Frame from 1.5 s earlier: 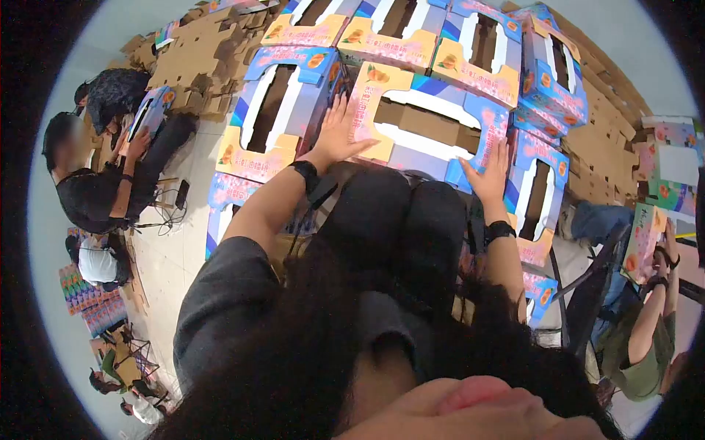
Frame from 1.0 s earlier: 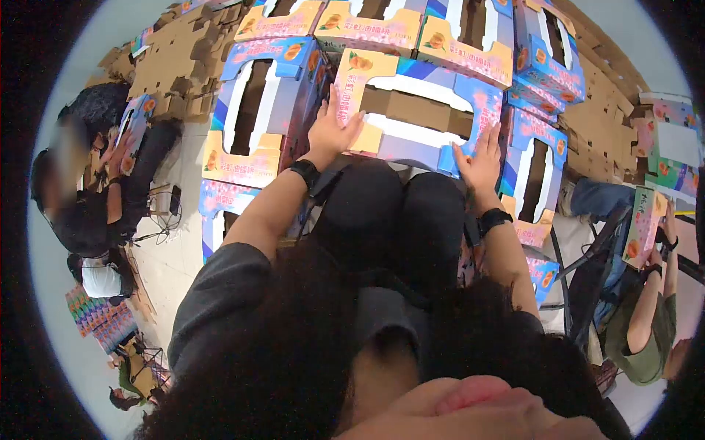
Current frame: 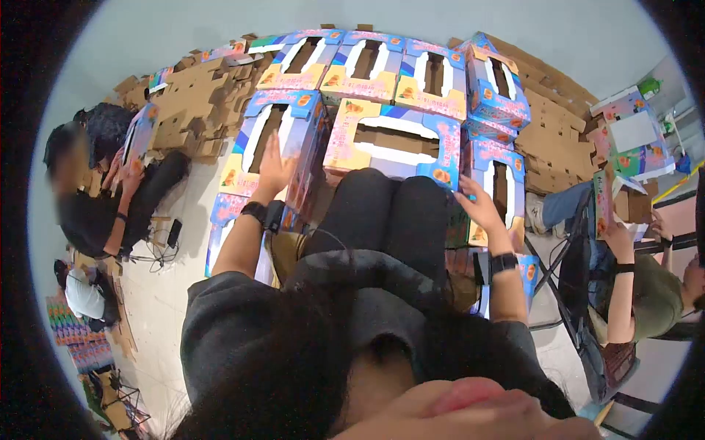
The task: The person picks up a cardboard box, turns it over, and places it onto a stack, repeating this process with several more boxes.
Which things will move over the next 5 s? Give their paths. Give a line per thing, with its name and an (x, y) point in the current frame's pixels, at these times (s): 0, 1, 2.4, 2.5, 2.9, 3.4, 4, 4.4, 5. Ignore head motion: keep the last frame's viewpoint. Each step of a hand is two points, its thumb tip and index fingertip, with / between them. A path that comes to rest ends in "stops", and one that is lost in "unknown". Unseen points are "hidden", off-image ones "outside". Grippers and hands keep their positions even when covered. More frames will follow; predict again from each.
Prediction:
blue and peach cardboard fruit box: (140, 134) (247, 158) (231, 156) (226, 146) (320, 166) (346, 229) (499, 138) (540, 157) (503, 181)
left hand: (297, 157)/(276, 132) (223, 218)/(216, 221) (226, 200)/(223, 207) (223, 199)/(211, 205) (251, 228)/(228, 212) (275, 258)/(281, 237) (328, 165)/(281, 125) (498, 199)/(484, 172) (495, 208)/(491, 221)
right hand: (457, 195)/(462, 177) (456, 228)/(456, 206) (455, 227)/(451, 223) (454, 227)/(449, 225) (443, 222)/(499, 195) (463, 261)/(496, 212) (509, 213)/(553, 195) (563, 211)/(556, 210) (535, 218)/(527, 221)

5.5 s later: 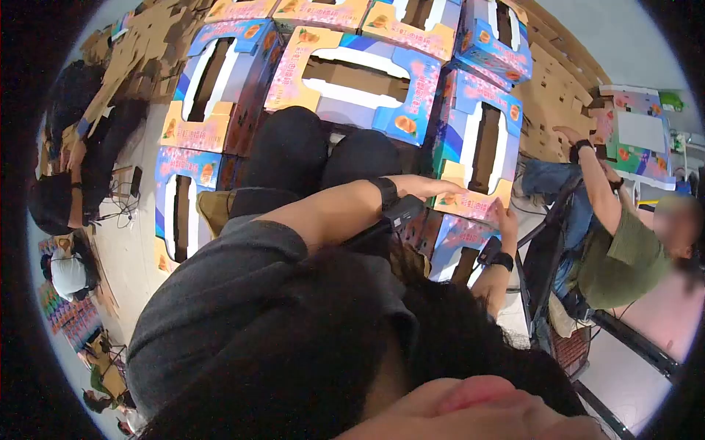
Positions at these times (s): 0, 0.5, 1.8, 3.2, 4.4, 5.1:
blue and peach cardboard fruit box: (480, 146) (484, 142) (601, 203) stops
left hand: (466, 191)/(461, 190) (448, 151)/(451, 156) (179, 183)/(157, 183) (251, 104)/(227, 75) (314, 119)/(321, 75) unknown
right hand: (497, 199)/(495, 211) (443, 202)/(457, 193) (294, 179)/(292, 146) (329, 166)/(311, 133) (403, 121)/(426, 102) (402, 121)/(426, 101)

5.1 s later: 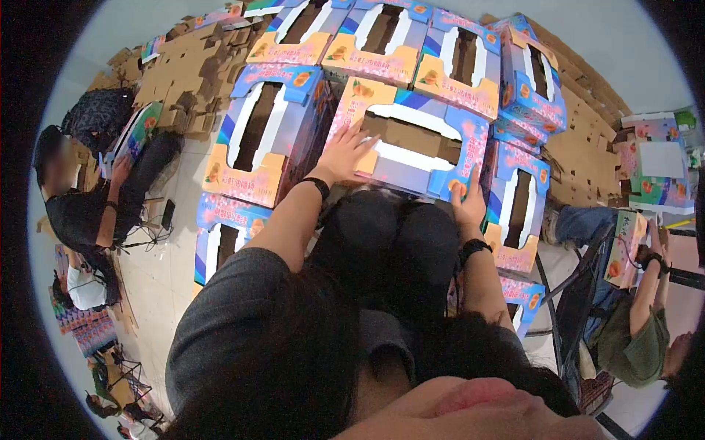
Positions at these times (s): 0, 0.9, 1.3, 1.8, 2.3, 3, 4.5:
blue and peach cardboard fruit box: (520, 310) (520, 310) (520, 310) (520, 310) (492, 344) (491, 346) (527, 279)
right hand: (457, 186)/(479, 166) (458, 187)/(479, 166) (474, 230)/(483, 208) (518, 349)/(531, 345) (492, 365)/(495, 380) (491, 380)/(485, 365) (538, 323)/(531, 307)

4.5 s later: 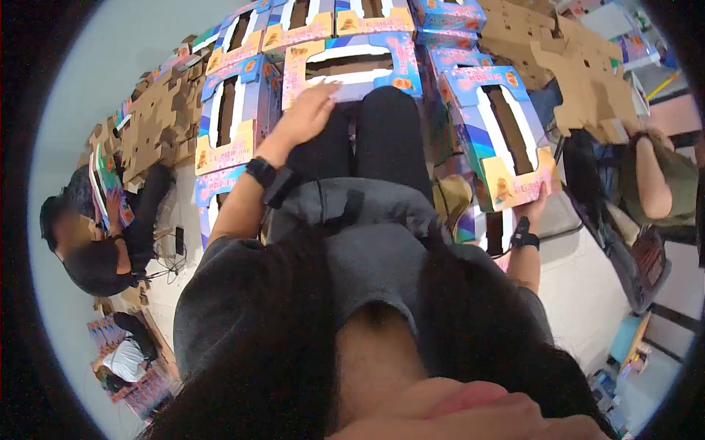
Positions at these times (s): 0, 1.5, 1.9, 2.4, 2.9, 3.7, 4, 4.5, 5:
blue and peach cardboard fruit box: (501, 132) (528, 89) (511, 110) (492, 54) (500, 88) (473, 82) (465, 79) (457, 60) (528, 32)
left hand: (332, 103)/(337, 85) (457, 116)/(455, 37) (470, 134)/(469, 40) (412, 41)/(411, 34) (466, 137)/(450, 122) (464, 130)/(458, 129) (453, 110)/(458, 108) (203, 112)/(209, 98) (200, 195)/(191, 201)
right hand: (545, 184)/(531, 173) (584, 187)/(636, 158) (584, 179)/(665, 138) (573, 148)/(567, 135) (546, 145)/(533, 142) (513, 131)/(510, 136) (502, 140)/(503, 148) (455, 108)/(459, 101) (285, 158)/(268, 137)

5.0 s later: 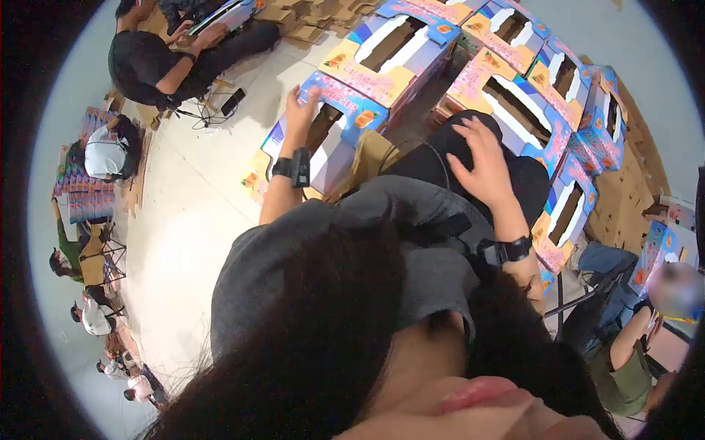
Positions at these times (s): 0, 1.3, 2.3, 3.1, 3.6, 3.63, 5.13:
blue and peach cardboard fruit box: (314, 137) (314, 137) (314, 137) (307, 145) (301, 160) (301, 157) (580, 173)
left hand: (315, 91)/(297, 87) (332, 112)/(310, 101) (346, 71)/(319, 60) (250, 130)/(228, 141) (237, 177)/(244, 197) (237, 177)/(244, 197) (402, 23)/(435, 18)
right hand: (456, 156)/(461, 127) (380, 117)/(401, 122) (374, 111)/(399, 109) (368, 124)/(382, 131) (354, 136)/(364, 142) (354, 135)/(364, 139) (655, 229)/(646, 202)

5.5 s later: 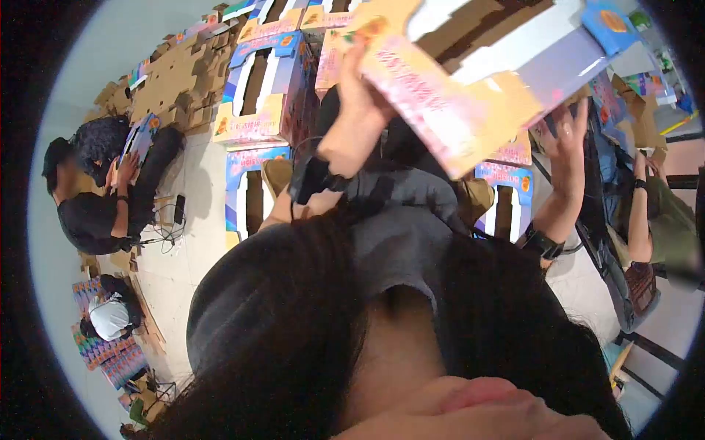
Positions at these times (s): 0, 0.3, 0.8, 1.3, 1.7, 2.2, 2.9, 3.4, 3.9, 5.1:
blue and peach cardboard fruit box: (485, 55) (563, 93) (548, 96) (511, 87) (508, 92) (509, 96) (509, 93) (508, 92) (494, 99) (494, 99)
blue and peach cardboard fruit box: (139, 141) (139, 141) (139, 141) (139, 141) (139, 141) (139, 141) (139, 141) (139, 141) (139, 141) (241, 92)
left hand: (356, 38)/(384, 32) (493, 110)/(487, 96) (503, 156)/(501, 150) (512, 143)/(509, 141) (510, 125)/(511, 134) (509, 120)/(512, 130) (513, 124)/(508, 132) (506, 139)/(483, 108) (454, 142)/(455, 105) (241, 117)/(249, 134)
right hand: (574, 121)/(574, 99) (582, 163)/(581, 151) (581, 146)/(574, 145) (548, 125)/(544, 120) (539, 123)/(536, 124) (537, 130)/(537, 129) (534, 124)/(546, 122) (508, 144)/(528, 135) (496, 160)/(499, 154) (442, 129)/(443, 94)

